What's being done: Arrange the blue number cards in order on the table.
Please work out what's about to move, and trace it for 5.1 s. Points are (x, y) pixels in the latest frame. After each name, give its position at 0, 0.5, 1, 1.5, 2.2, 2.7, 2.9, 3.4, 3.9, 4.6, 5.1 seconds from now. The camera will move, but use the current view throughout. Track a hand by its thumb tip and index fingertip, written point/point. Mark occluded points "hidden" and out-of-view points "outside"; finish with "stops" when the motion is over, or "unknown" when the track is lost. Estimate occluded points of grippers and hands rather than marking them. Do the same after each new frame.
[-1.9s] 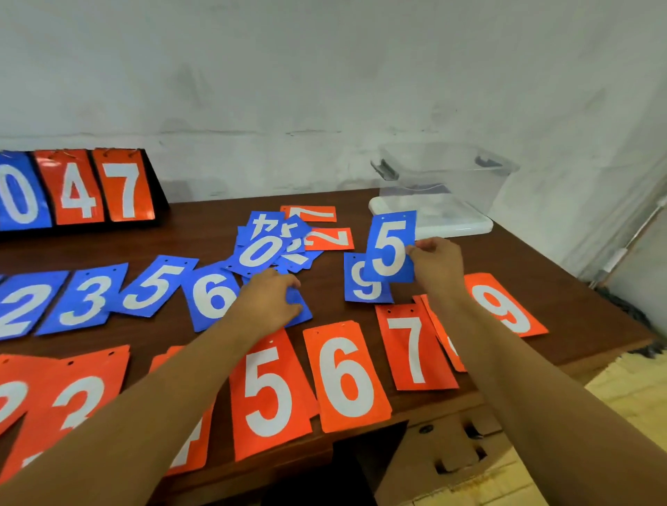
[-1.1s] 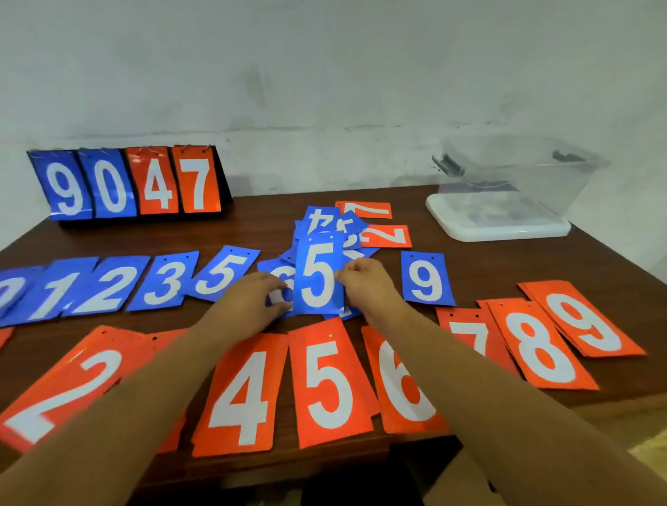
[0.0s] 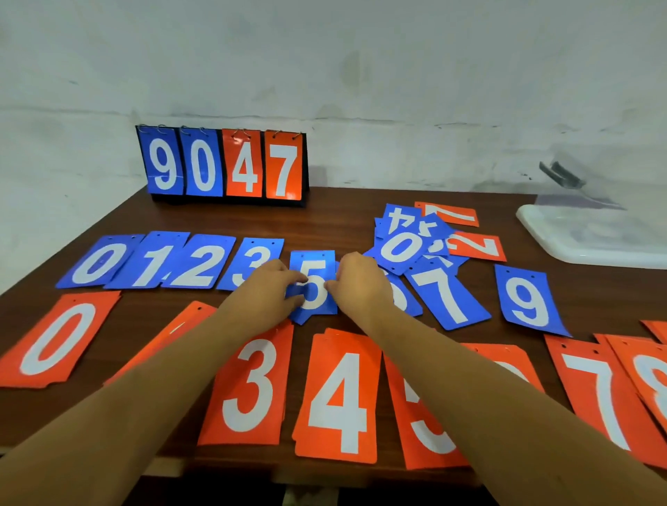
blue number 5 card: (314, 282) (303, 267) (328, 290) (328, 290) (328, 290) (328, 290) (328, 290) (328, 290) (328, 290) (328, 290) (331, 267)
blue number 5 card: (301, 312) (306, 306) (310, 300) stops
blue number 0 card: (400, 248) (394, 249) (348, 228) (323, 235) (332, 241) (304, 273) (310, 286) (216, 286) (184, 271) (211, 272) (219, 265)
blue number 4 card: (401, 219) (401, 219) (401, 219) (401, 219) (399, 205) (357, 306) (336, 326) (279, 290) (304, 258) (315, 260) (285, 280)
left hand: (301, 293)/(304, 273) (371, 292)/(364, 265) (342, 235)/(344, 236) (311, 237)/(306, 226) (321, 243)/(320, 239) (284, 284)/(292, 270) (304, 315)/(302, 298) (233, 289)/(229, 281) (179, 259)/(176, 256) (205, 263)/(201, 260) (215, 254)/(216, 255)
right hand: (332, 278)/(341, 277) (367, 270)/(391, 253) (381, 255)/(374, 234) (388, 250)/(402, 229) (431, 205)/(428, 200) (384, 267)/(387, 237) (350, 281)/(356, 265) (306, 282)/(304, 287) (320, 242)/(326, 256) (333, 247)/(342, 261) (322, 285)/(326, 268)

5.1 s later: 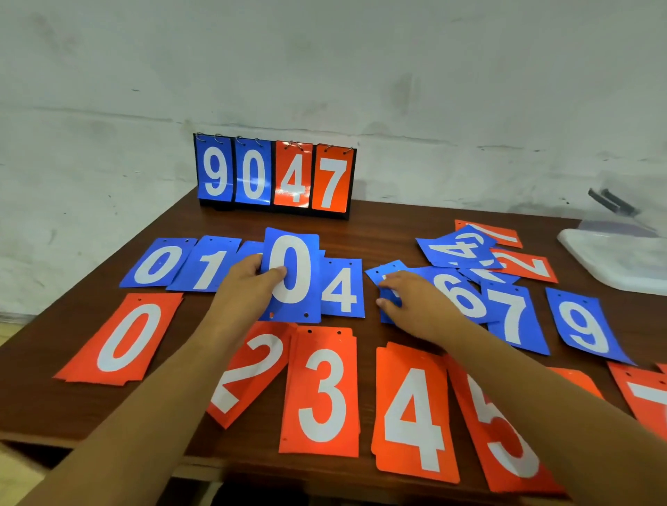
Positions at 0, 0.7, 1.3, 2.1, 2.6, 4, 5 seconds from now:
blue number 5 card: (394, 282) (408, 286) stops
blue number 0 card: (291, 273) (351, 263) (255, 285) (164, 265) (159, 260) stops
blue number 4 card: (454, 250) (454, 250) (454, 250) (454, 250) (454, 250) (456, 221) (481, 320)
orange number 2 card: (523, 265) (523, 265) (523, 265) (523, 265) (523, 265) (516, 266) (518, 287)
left hand: (284, 262)/(282, 263) (336, 297)/(321, 289) (219, 262)/(223, 259) (132, 261)/(126, 254) (216, 235)/(222, 237) (443, 216)/(440, 220) (473, 239)/(458, 253)
right hand: (378, 298)/(379, 282) (383, 256)/(389, 254) (253, 287)/(258, 291) (207, 285)/(210, 270) (290, 262)/(299, 248) (515, 261)/(528, 253) (565, 276)/(555, 288)

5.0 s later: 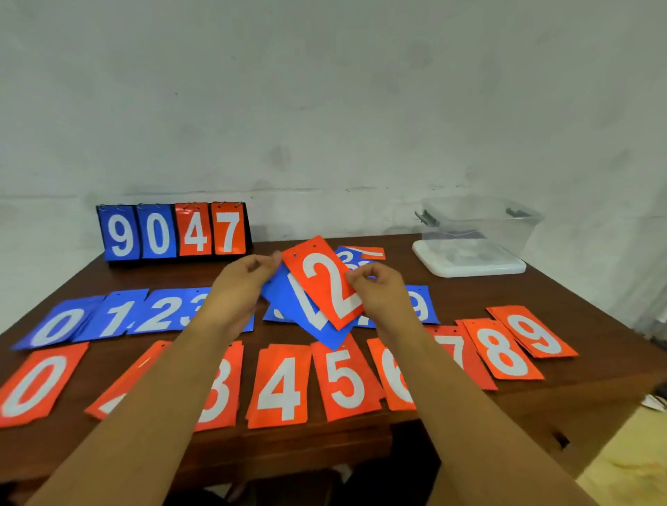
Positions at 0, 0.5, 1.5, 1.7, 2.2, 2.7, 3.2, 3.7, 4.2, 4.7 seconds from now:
blue number 4 card: (307, 308) (244, 323) (65, 387) (113, 373) (231, 306) (239, 311) stops
orange number 2 card: (326, 282) (270, 316) (146, 386) stops
blue number 3 card: (340, 271) (340, 271) (340, 271) (340, 271) (340, 271) (340, 271) (340, 271) (325, 256) (311, 232) (290, 278)
blue number 7 card: (361, 278) (361, 278) (361, 278) (361, 278) (361, 278) (361, 278) (360, 280) (359, 282) (359, 243) (329, 239)
left hand: (282, 256)/(285, 266) (261, 307)/(234, 302) (46, 360)/(31, 364) (95, 346)/(81, 343) (203, 331)/(204, 318) (207, 325)/(208, 316) (313, 268)/(306, 263) (309, 248)/(311, 246) (290, 230)/(291, 230) (269, 250)/(270, 245)
right hand: (350, 270)/(350, 279) (275, 324)/(274, 318) (169, 374)/(182, 359) (141, 344)/(146, 359) (248, 294)/(253, 296) (256, 294)/(264, 292) (341, 272)/(348, 269) (362, 272)/(377, 268) (379, 230)/(380, 231) (359, 244)/(362, 247)

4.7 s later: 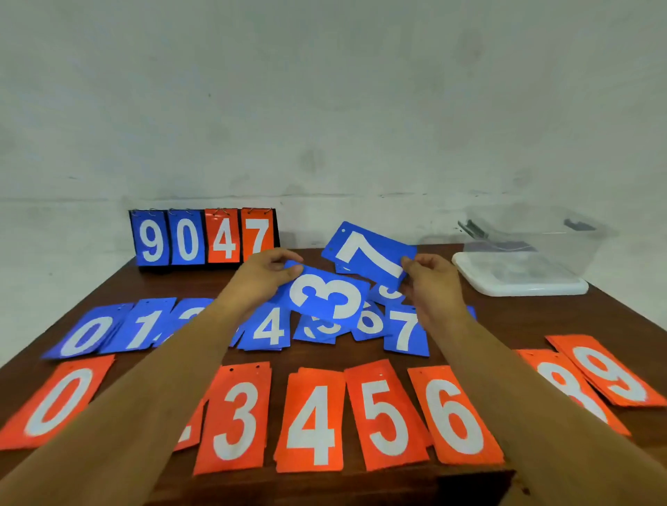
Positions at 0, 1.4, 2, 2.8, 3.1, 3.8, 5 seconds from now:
blue number 3 card: (324, 296) (156, 318) (226, 313) (225, 319) stops
blue number 7 card: (368, 254) (317, 301) (308, 308) (369, 317) (407, 330) (408, 340) (408, 340)
blue number 9 card: (389, 292) (389, 292) (389, 292) (389, 292) (389, 292) (389, 292) (324, 257)
left hand: (302, 265)/(303, 259) (141, 324)/(137, 317) (213, 303)/(205, 301) (339, 310)/(339, 309) (368, 332)/(366, 318) (381, 286)/(368, 287) (305, 260)/(305, 256)
right hand: (403, 260)/(406, 264) (312, 306)/(329, 300) (306, 310)/(324, 307) (381, 314)/(383, 323) (422, 327)/(433, 327) (418, 282)/(425, 280) (367, 264)/(371, 262)

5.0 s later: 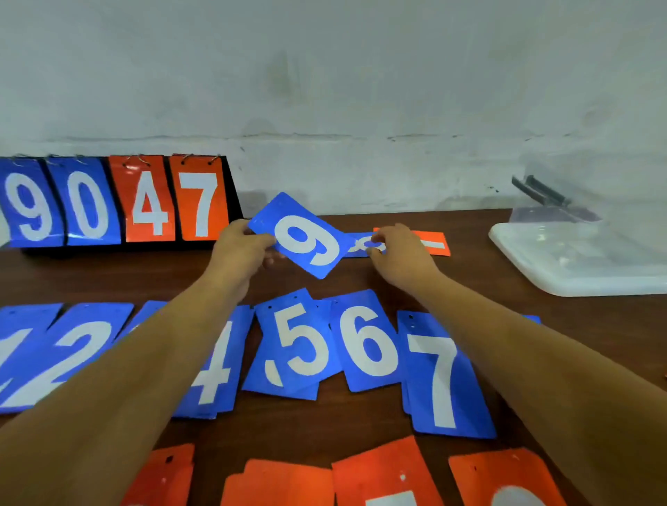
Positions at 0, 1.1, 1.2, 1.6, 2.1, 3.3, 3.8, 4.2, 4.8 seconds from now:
blue number 9 card: (302, 236) (274, 276) (274, 281) (286, 391) (341, 424) (430, 392) (511, 395) (616, 341) (591, 361)
blue number 8 card: (365, 245) (361, 204) (363, 202) (347, 344) (493, 358) (509, 362) (524, 368) stops
left hand: (272, 240)/(272, 234) (256, 243)/(259, 249) (253, 244)/(257, 251) (266, 334)/(272, 336) (337, 368)/(315, 368) (427, 344)/(406, 339) (496, 348)/(473, 342) (538, 374)/(517, 333) (430, 297)/(423, 285)
right hand: (369, 246)/(375, 240) (381, 205)/(382, 209) (378, 209)/(380, 213) (377, 344)/(379, 351) (523, 365)/(524, 378) (532, 354)/(558, 357) (541, 372)/(533, 382) (631, 321)/(640, 328) (515, 281)/(521, 284)

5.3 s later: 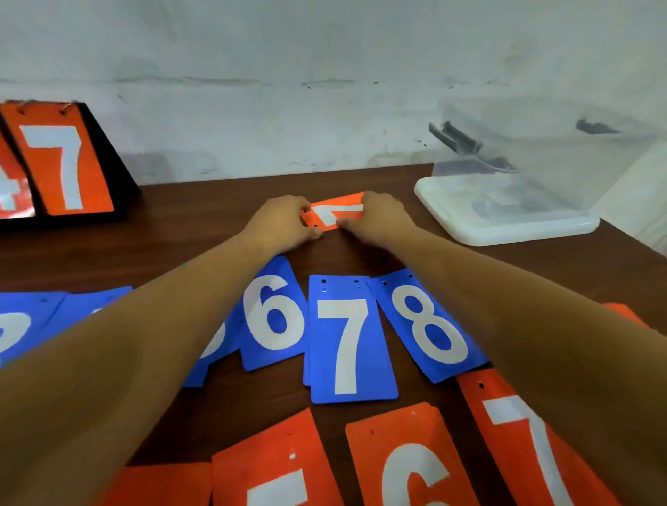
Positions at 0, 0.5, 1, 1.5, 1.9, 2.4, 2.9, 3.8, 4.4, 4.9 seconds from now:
orange number 7 card: (336, 212) (331, 218) (267, 185) outside outside (443, 500) (481, 438) (506, 433) stops
left hand: (321, 230)/(309, 207) (316, 222)/(315, 210) (273, 185)/(296, 197) outside/(62, 457) outside/(297, 477) (426, 490)/(395, 423) (466, 429)/(427, 374) (378, 477)/(344, 428) outside outside
right hand: (339, 218)/(363, 206) (330, 235)/(336, 222) (295, 227)/(288, 211) (222, 481)/(223, 465) (541, 487)/(532, 444) outside/(523, 469) (599, 462)/(569, 422) (591, 483)/(583, 406) (93, 263)/(138, 245) outside

